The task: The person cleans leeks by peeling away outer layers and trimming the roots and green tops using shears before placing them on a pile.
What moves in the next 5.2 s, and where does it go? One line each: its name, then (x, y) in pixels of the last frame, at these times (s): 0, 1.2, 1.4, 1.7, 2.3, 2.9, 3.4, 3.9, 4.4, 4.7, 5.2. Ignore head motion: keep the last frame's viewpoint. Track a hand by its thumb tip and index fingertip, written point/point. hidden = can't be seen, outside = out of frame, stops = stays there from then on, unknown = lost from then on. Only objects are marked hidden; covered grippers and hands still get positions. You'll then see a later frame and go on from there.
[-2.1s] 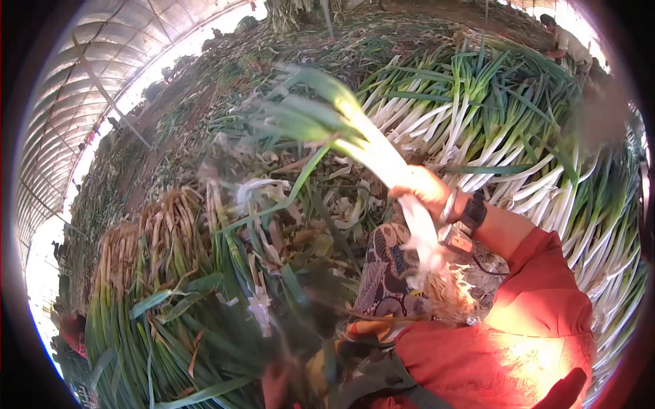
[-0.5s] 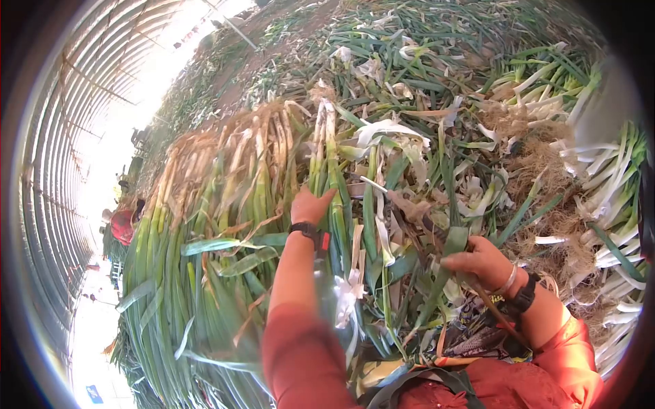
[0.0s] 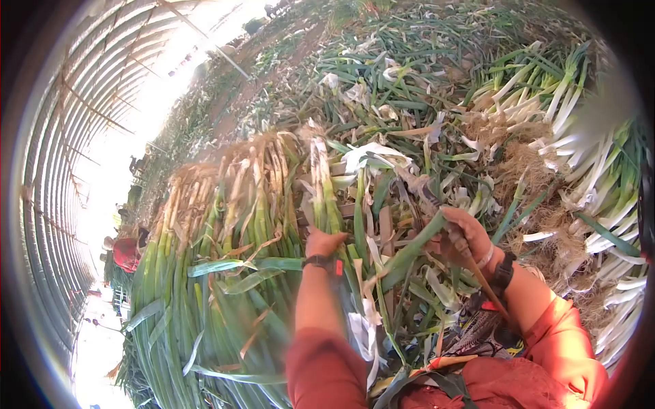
metal trimming tool with hose: (430, 204) (382, 325) (372, 386) (357, 380) (326, 308) (326, 288) (332, 298) (359, 363) (330, 321) (342, 343) (328, 304)
bunch of three leeks: (326, 213) (331, 338) (329, 339) (329, 335) (328, 335) (329, 332) (323, 338) (314, 341) (315, 328) (312, 331) (309, 331)
left hand: (345, 236)/(315, 228) (328, 352)/(324, 346) (329, 355)/(325, 347) (329, 351)/(316, 343) (330, 352)/(321, 343) (334, 353)/(326, 345) (321, 355)/(317, 347) (290, 346)/(280, 338) (329, 343)/(314, 337) (321, 344)/(308, 336) (316, 345)/(301, 336)
right hand: (449, 211)/(435, 219) (405, 348)/(413, 344) (399, 403)/(407, 388) (379, 398)/(385, 384) (340, 330)/(351, 320) (339, 302)/(344, 289) (346, 320)/(346, 308) (382, 385)/(379, 369) (347, 341)/(340, 323) (362, 361)/(360, 348) (342, 321)/(333, 303)

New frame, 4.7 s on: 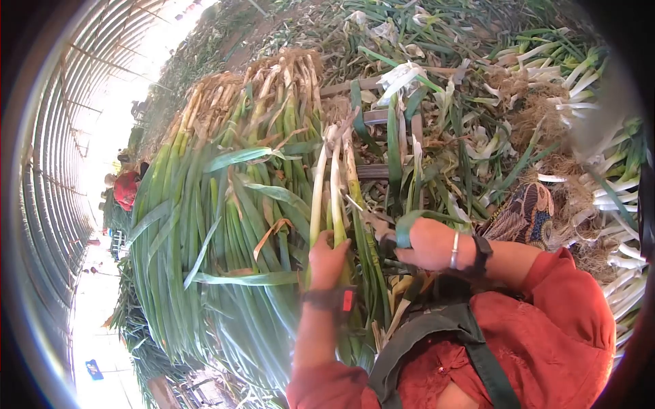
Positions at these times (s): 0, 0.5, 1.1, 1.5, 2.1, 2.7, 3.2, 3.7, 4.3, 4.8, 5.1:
metal trimming tool with hose: (380, 228) (365, 187) (401, 241) (415, 260) (377, 158) (425, 274) (381, 181) (365, 170) (370, 172) (351, 190) (357, 196)
bunch of three leeks: (339, 227) (337, 224) (342, 224) (347, 227) (347, 230) (351, 231) (349, 232) (348, 232) (339, 232) (338, 240) (339, 242)
left hand: (348, 241)/(333, 233) (343, 240)/(327, 231) (366, 239)/(351, 230) (371, 241)/(352, 231) (375, 246)/(355, 224) (371, 244)/(356, 225) (369, 244)/(367, 226) (333, 229)/(318, 222) (316, 227)/(305, 220) (319, 235)/(308, 227) (320, 239)/(309, 230)
right hand: (401, 250)/(398, 236) (380, 205)/(371, 188) (420, 265)/(426, 254) (435, 287)/(439, 271) (385, 175)/(391, 172) (451, 303)/(446, 284) (397, 207)/(398, 191) (376, 202)/(370, 188) (380, 205)/(384, 194) (366, 209)/(372, 200) (375, 217)/(381, 203)

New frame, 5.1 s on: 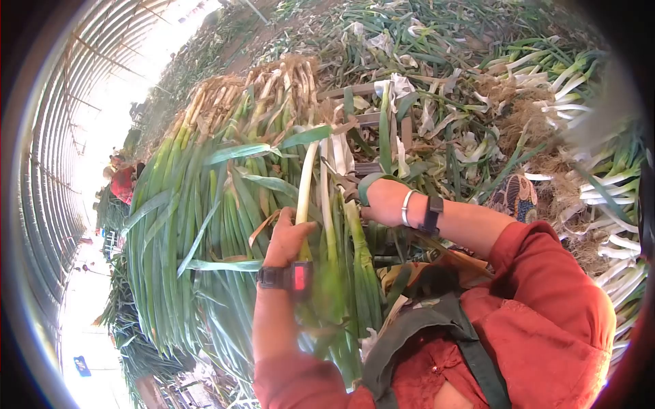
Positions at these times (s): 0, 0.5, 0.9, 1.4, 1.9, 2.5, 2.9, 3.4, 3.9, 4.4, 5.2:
metal trimming tool with hose: (349, 186) (355, 168) (357, 161) (404, 182) hidden hidden hidden hidden hidden hidden hidden
bunch of three leeks: (331, 230) (333, 229) (335, 231) (335, 234) (340, 238) (336, 251) (312, 260) (339, 289) (346, 298) (335, 290) (352, 277)
left hand: (313, 225)/(302, 218) (316, 230)/(306, 222) (319, 231)/(308, 223) (317, 238)/(305, 229) (328, 254)/(313, 233) (339, 234)/(316, 214) (328, 266)/(311, 240) (343, 323)/(327, 297) (351, 314)/(333, 293) (344, 307)/(324, 293) (360, 289)/(346, 273)
right hand: (365, 205)/(371, 193) (369, 195)/(375, 189) (369, 185)/(371, 176) (405, 200)/(423, 199) (347, 211)/(341, 214) (336, 270)/(326, 253) (367, 200)/(366, 173) (404, 107)/(399, 102) (379, 202)/(402, 189) (423, 152)/(421, 139) (415, 154)/(381, 130)

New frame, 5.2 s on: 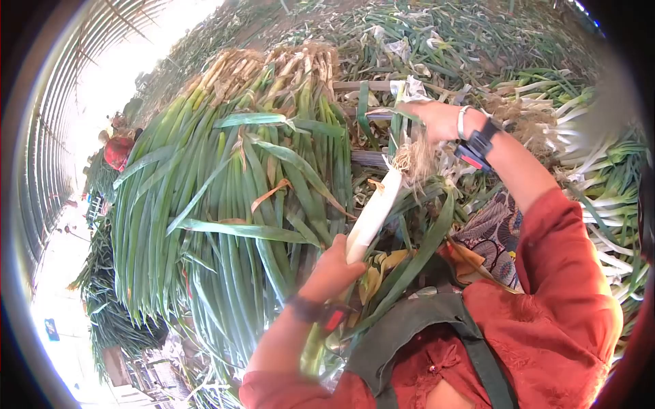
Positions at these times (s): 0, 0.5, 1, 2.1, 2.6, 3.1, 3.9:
bunch of three leeks: (354, 252) (400, 245) (461, 86) (593, 105) hidden hidden hidden
left hand: (362, 264)/(348, 248) (411, 263)/(399, 231) (177, 223)/(175, 219) (244, 180)/(236, 168) (248, 173)/(238, 165) (257, 171)/(246, 159) (322, 241)/(320, 237)
right hand: (430, 142)/(401, 115) (415, 231)/(404, 222) (538, 119)/(531, 99) (586, 117)/(582, 105) (440, 180)/(447, 180) (412, 204)/(423, 168) (409, 213)/(420, 177)

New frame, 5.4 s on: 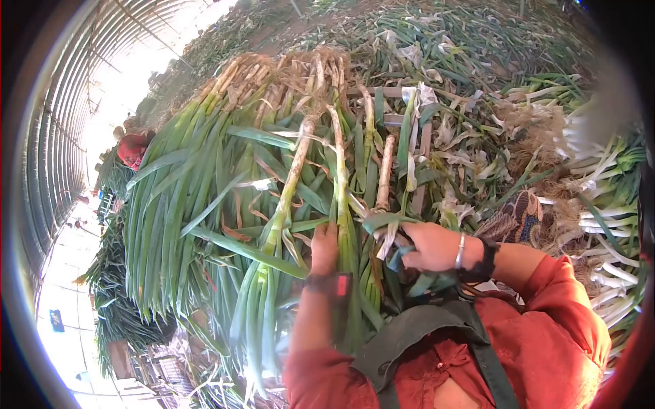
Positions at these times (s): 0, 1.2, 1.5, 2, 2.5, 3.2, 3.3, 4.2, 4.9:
metal trimming tool with hose: (387, 233) (372, 158) (376, 230) (367, 198) (376, 202) (358, 263) (356, 257) (351, 192) (357, 185)
thick leek: (277, 225) (277, 225) (277, 225) (277, 225) (268, 255) (301, 222) (302, 221) (308, 223) (325, 218)
slender leek: (344, 213) (334, 210) (332, 245) (331, 253) (341, 244) stops
left hand: (333, 222)/(332, 225) (343, 220)/(329, 214) (336, 261)/(327, 255) (334, 268)/(332, 258) (306, 254)/(299, 245) (310, 231)/(298, 221) (305, 229)/(296, 221) (314, 238)/(303, 231) (330, 239)/(315, 229)
right hand: (407, 260)/(404, 237) (376, 179)/(386, 174) (412, 261)/(396, 236) (386, 227)/(385, 220) (383, 227)/(397, 195) (391, 294)/(375, 280) (386, 290)/(370, 274) (363, 218)/(370, 199) (364, 208)/(375, 201)

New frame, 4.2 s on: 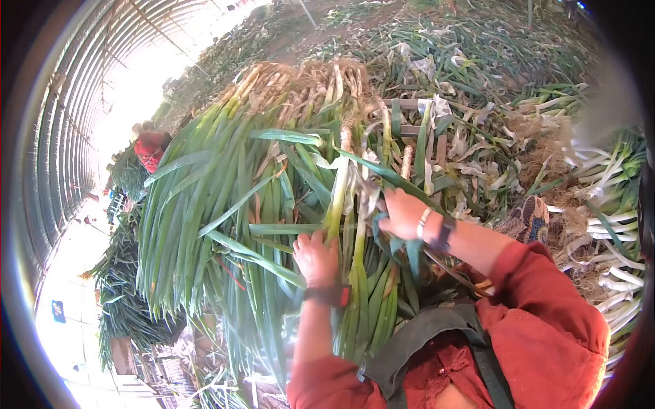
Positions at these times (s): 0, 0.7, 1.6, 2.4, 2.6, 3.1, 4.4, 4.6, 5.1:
metal trimming tool with hose: (372, 197) (377, 191) (390, 206) (434, 214) (435, 205) (450, 244) (435, 195) (436, 202) (455, 265)
thick leek: (332, 225) (345, 222) (332, 222) (322, 233) stops
leek with brownish stem: (394, 261) (394, 261) (394, 261) (394, 261) (402, 230) (406, 240) (407, 218) (405, 218) (399, 233)
left hand: (334, 241)/(324, 234) (349, 243)/(335, 233) (336, 238)/(322, 216) (363, 217)/(363, 214) (402, 243)/(389, 239) (404, 251)/(392, 252) (406, 242)/(397, 226) (414, 245)/(396, 229) (403, 251)/(384, 224)
right hand: (384, 222)/(390, 204) (384, 213)/(394, 207) (401, 226)/(403, 214) (441, 237)/(451, 223) (440, 226)/(452, 222) (468, 272)/(468, 248) (444, 218)/(450, 206) (445, 225)/(452, 214) (481, 294)/(474, 265)

